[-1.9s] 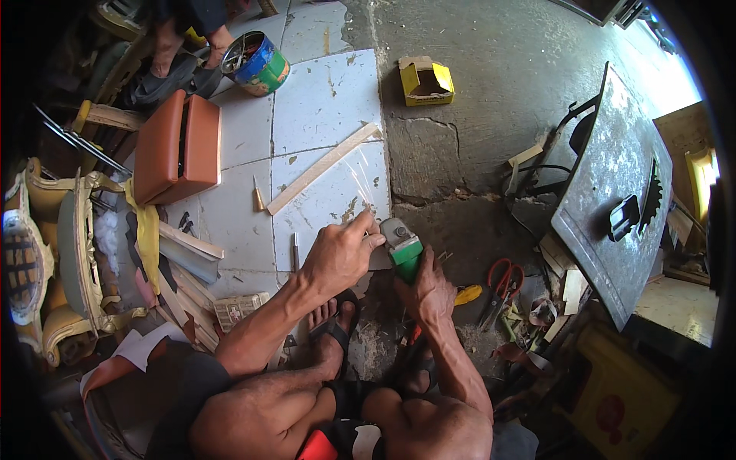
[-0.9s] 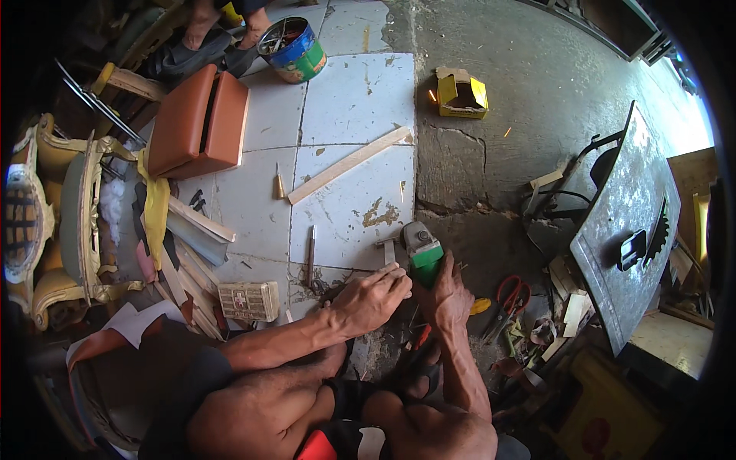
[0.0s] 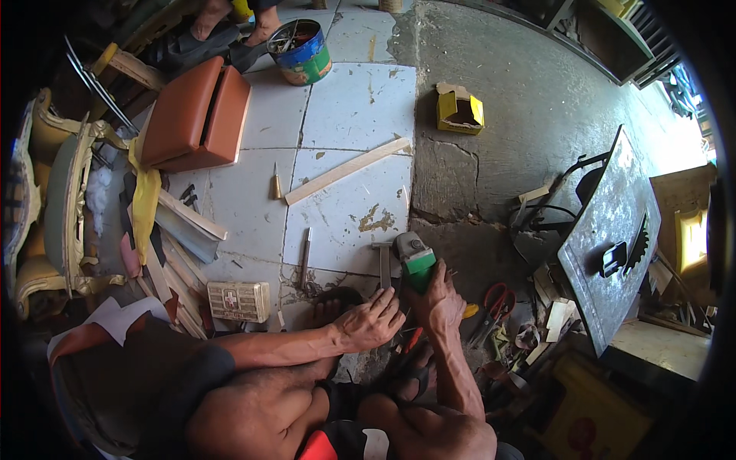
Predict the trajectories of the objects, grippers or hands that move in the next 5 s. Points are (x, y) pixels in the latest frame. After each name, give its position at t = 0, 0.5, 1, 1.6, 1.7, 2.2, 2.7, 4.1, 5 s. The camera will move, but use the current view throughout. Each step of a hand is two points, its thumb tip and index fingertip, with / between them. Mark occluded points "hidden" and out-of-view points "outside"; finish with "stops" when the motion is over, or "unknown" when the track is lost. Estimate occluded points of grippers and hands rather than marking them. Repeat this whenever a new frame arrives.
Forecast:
small metal hammer: (385, 274) (384, 276) (385, 276) (383, 276) (382, 276) (385, 271) (383, 262) (375, 219) (355, 210)
left hand: (391, 325)/(393, 313) (388, 333)/(397, 311) (387, 330)/(392, 314) (384, 328)/(385, 317) (384, 328)/(386, 317) (384, 318)/(389, 308) (393, 303)/(388, 296) (387, 203)/(374, 205) (345, 183)/(343, 189)

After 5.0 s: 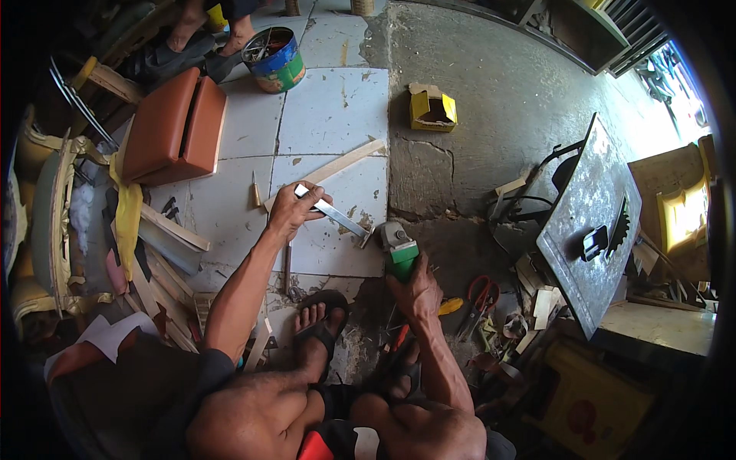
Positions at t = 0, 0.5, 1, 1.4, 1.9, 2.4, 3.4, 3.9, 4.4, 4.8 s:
small metal hammer: (335, 214) (332, 215) (334, 219) (327, 223) (331, 229) (330, 223) (341, 229) (349, 217) (349, 221) (375, 210)
left hand: (323, 188)/(321, 194) (312, 191)/(314, 196) (309, 196)/(309, 198) (301, 206)/(302, 206) (304, 210)/(308, 211) (302, 209)/(307, 211) (311, 211)/(312, 211) (341, 197)/(336, 203) (338, 203)/(332, 206) (385, 212)/(374, 210)
right hand: (391, 277)/(421, 252) (390, 277)/(418, 251) (392, 277)/(420, 253) (385, 282)/(413, 259) (386, 281)/(414, 262) (386, 280)/(411, 264) (393, 279)/(417, 264) (393, 280)/(424, 258) (399, 282)/(430, 261) (398, 273)/(428, 244)

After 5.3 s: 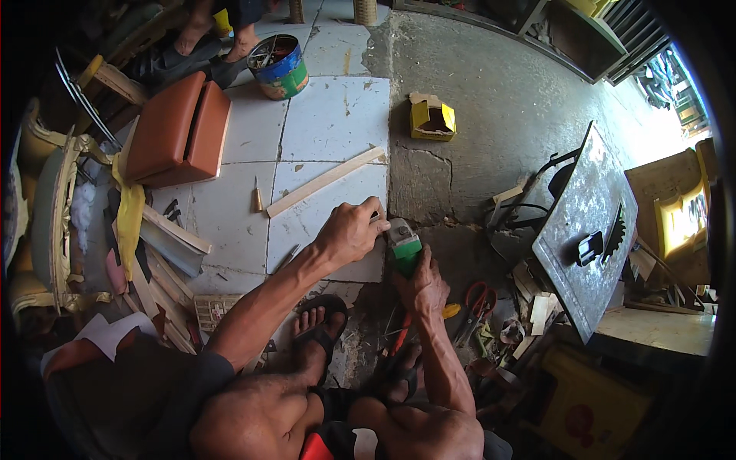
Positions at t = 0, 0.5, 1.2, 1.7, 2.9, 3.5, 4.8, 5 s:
green angle grinder: (405, 247) (398, 242) (396, 240) (404, 243) (416, 275) (404, 268) (398, 251) (412, 266)
small metal hammer: (376, 219) (380, 223) (379, 245) (373, 254) (355, 229) (356, 233) (353, 227) (358, 233)
left hand: (385, 224)/(376, 220) (389, 229)/(379, 225) (386, 253)/(379, 246) (384, 289)/(383, 278) (335, 228)/(331, 215) (342, 233)/(348, 229) (342, 235)/(355, 228) (342, 236)/(354, 228)
right hand: (394, 271)/(423, 246) (392, 268)/(420, 239) (394, 267)/(418, 239) (395, 268)/(425, 243) (405, 294)/(435, 275) (393, 281)/(424, 260) (396, 284)/(421, 245) (402, 289)/(433, 254)

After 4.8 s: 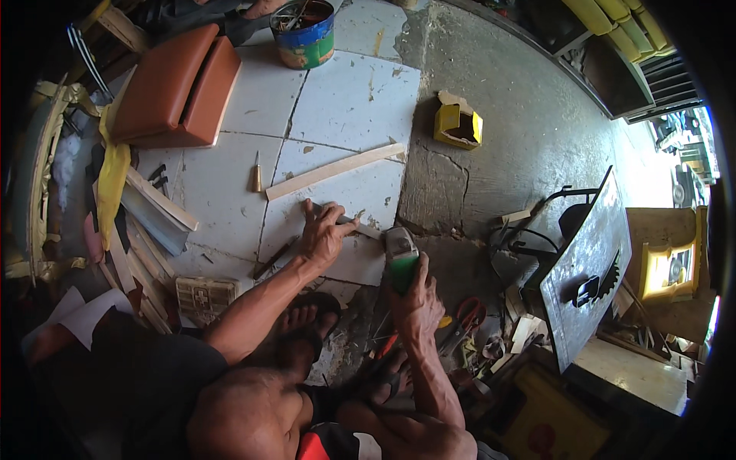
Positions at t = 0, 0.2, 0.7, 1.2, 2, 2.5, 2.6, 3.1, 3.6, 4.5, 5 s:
green angle grinder: (401, 260) (413, 277) (422, 279) (412, 280) (420, 269) (404, 264) (399, 264) (420, 278) stops
small metal hammer: (354, 224) (359, 231) (363, 241) (374, 247) (362, 247) (370, 241) (371, 241) (373, 241) (362, 248) (356, 252) (359, 254)
left hand: (342, 230)/(356, 225) (341, 232)/(355, 225) (345, 245)/(350, 231) (355, 248)/(355, 243) (340, 241)/(339, 239) (343, 237)/(340, 234) (344, 237)/(341, 234) (350, 234)/(351, 230) (332, 251)/(350, 241) (328, 257)/(345, 248) (327, 257)/(345, 249)
right hand: (393, 293)/(426, 258) (399, 299)/(436, 268) (403, 299)/(442, 277) (396, 301)/(434, 277) (403, 290)/(441, 262) (392, 289)/(425, 257) (390, 288)/(423, 256) (409, 297)/(440, 274) (411, 304)/(443, 275) (403, 308)/(438, 277) (405, 308)/(440, 277)

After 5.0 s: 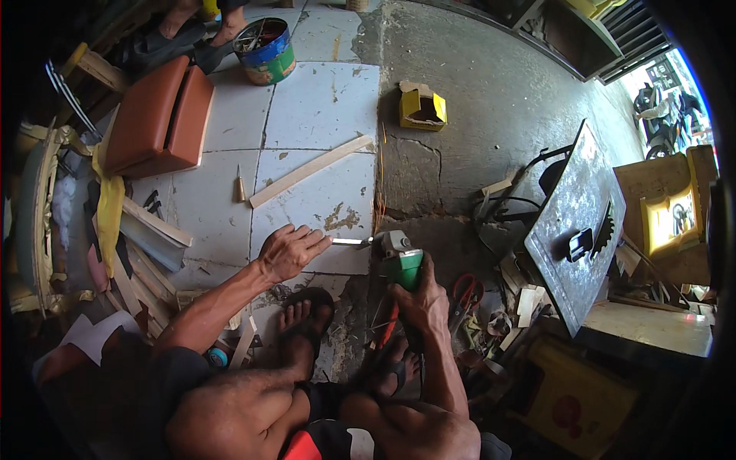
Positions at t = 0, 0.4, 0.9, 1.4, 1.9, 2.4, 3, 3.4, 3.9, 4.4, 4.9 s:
green angle grinder: (405, 261) (399, 262) (405, 260) (402, 257) (399, 255) stops
right hand: (394, 288)/(426, 254) (392, 288)/(424, 254) (395, 287)/(427, 253) (392, 284)/(426, 251) (391, 282)/(424, 249) (390, 279)/(424, 246) stops

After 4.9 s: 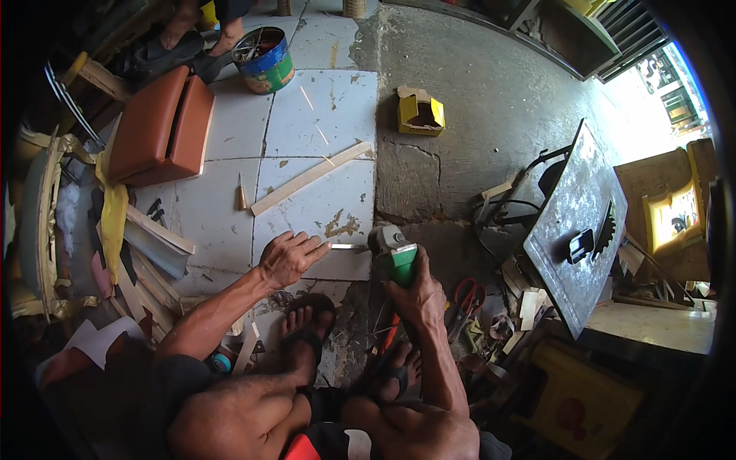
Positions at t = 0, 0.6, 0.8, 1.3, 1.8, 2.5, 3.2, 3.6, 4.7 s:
green angle grinder: (398, 256) (397, 259) (409, 258) (418, 283) (409, 285) (411, 290) (411, 287) (410, 293) (415, 294)
small metal hammer: (339, 246) (337, 245) (339, 245) (356, 260) (357, 260) (364, 262) (361, 262) (365, 263) (370, 263)
left hand: (310, 259)/(330, 246) (305, 257)/(327, 246) (307, 256)/(327, 244) (327, 273)/(346, 254) (329, 272)/(348, 255) (332, 279)/(355, 262) (333, 283)/(355, 263) (335, 282)/(355, 261) (345, 279)/(360, 257)
right hand: (389, 284)/(420, 247) (389, 285)/(421, 250) (395, 285)/(429, 253) (404, 304)/(443, 277) (398, 310)/(435, 274) (395, 317)/(432, 280) stops

